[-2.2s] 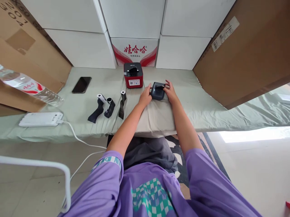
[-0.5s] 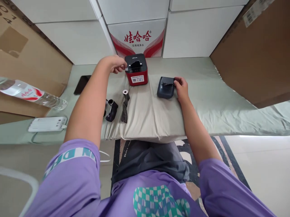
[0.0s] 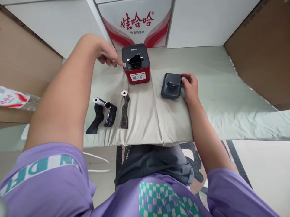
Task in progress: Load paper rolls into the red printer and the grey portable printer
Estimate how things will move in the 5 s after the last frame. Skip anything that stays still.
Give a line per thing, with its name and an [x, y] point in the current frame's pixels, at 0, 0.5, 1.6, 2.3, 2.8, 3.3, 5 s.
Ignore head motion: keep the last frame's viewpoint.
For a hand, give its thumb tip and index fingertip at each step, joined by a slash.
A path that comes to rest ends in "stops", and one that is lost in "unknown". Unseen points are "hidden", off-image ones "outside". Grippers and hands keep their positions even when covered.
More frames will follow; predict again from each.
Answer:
white paper roll with dark tail: hidden hidden [91, 67] [78, 99] [102, 101] [64, 106] [66, 108]
white paper roll with long dark tail: [98, 107] [98, 107] [98, 107] [98, 107] [98, 107] [98, 107] [120, 68]
left hand: [124, 67]/[116, 67] [128, 64]/[123, 64] [96, 63]/[101, 59] [76, 95]/[76, 89] [105, 103]/[106, 100] [71, 104]/[70, 100] [119, 53]/[120, 58]

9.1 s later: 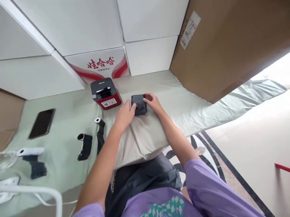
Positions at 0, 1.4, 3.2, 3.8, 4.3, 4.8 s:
black paper roll with dark tail: [100, 128] [100, 128] [100, 128] [100, 128] [100, 127] [128, 112]
black paper roll with long tail: hidden hidden [30, 152] [70, 151] [68, 148] [68, 148]
left hand: [136, 104]/[133, 100] [131, 107]/[132, 104] [127, 107]/[131, 105] [127, 107]/[132, 105] unknown
right hand: [143, 100]/[144, 96] [144, 96]/[144, 93] [8, 147]/[21, 138] [56, 144]/[66, 136] [98, 123]/[98, 118] [131, 102]/[123, 101]

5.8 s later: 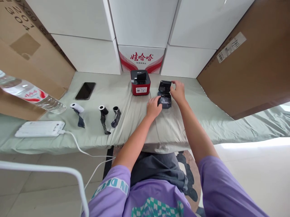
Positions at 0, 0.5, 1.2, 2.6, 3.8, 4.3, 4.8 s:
red printer: [140, 83] [140, 83] [140, 83] [140, 77] [140, 80] stops
white paper roll with long dark tail: hidden hidden hidden hidden hidden [140, 75] [69, 81]
left hand: [159, 104]/[162, 97] [162, 105]/[168, 105] [150, 101]/[154, 97] [149, 96]/[158, 99] [161, 100]/[161, 104] [164, 101]/[162, 105] unknown
right hand: [171, 88]/[169, 83] [168, 90]/[165, 91] [155, 91]/[161, 95] [135, 85]/[132, 83] [143, 75]/[139, 76] [141, 78]/[138, 76] [63, 68]/[62, 70]

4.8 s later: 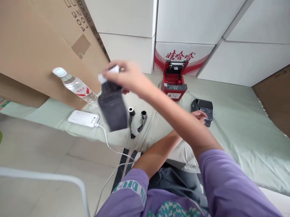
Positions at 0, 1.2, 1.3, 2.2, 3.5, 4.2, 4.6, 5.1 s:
white paper roll with long dark tail: [111, 87] [121, 115] stops
black paper roll with long tail: [131, 116] [131, 116] [131, 116] [134, 97] [153, 81] [155, 78] [156, 76] [162, 74]
right hand: [108, 73]/[106, 75] [122, 100]/[126, 99] [130, 105]/[135, 101] [137, 101]/[135, 97] [152, 70]/[145, 72] [156, 69]/[150, 66] [161, 65]/[155, 65] [164, 66]/[161, 66]

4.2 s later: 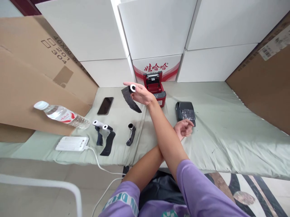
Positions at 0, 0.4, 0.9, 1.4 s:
black paper roll with long tail: [130, 94] [131, 92] [139, 88] hidden
right hand: [130, 86]/[125, 84] [134, 81]/[130, 82] [140, 80]/[137, 81] unknown

